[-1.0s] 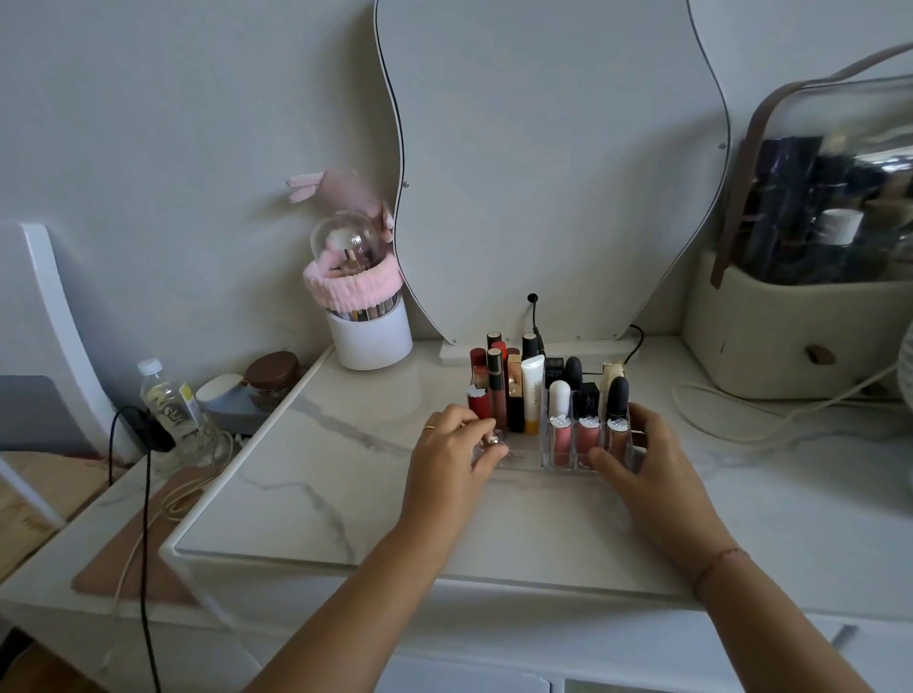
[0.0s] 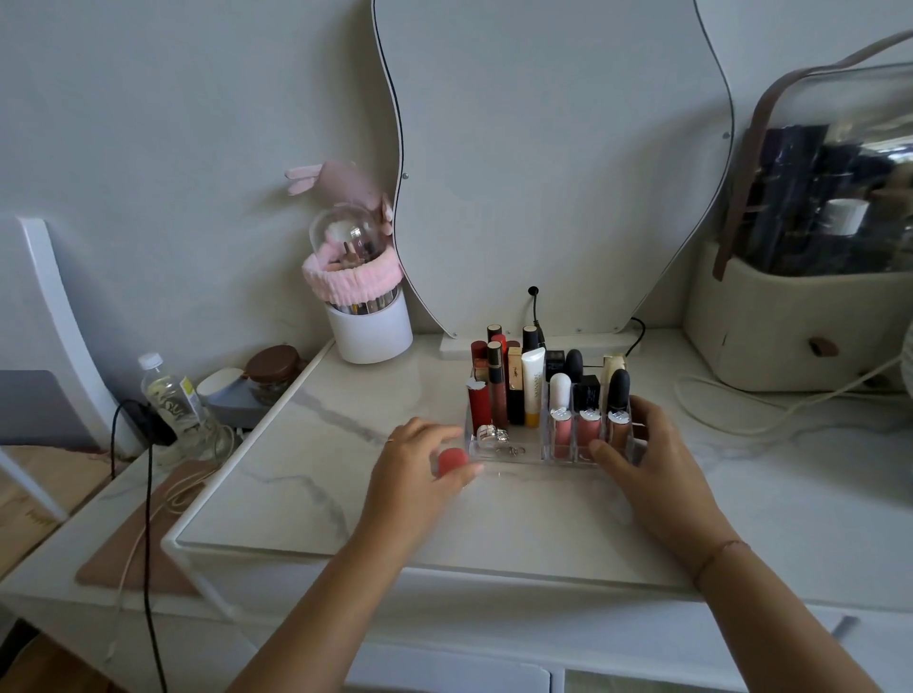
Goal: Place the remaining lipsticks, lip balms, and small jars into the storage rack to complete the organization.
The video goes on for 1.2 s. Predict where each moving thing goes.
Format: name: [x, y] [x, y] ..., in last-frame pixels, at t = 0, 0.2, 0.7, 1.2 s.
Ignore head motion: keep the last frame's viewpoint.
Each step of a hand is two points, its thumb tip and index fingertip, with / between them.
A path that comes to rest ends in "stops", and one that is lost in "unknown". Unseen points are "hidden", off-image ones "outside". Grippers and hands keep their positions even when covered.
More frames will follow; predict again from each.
coral pink round-capped lip balm: [452, 460] [453, 464] [526, 411] [533, 424]
left hand: [481, 464]/[466, 431] [466, 484]/[459, 454] [536, 425]/[526, 390] [534, 428]/[531, 415]

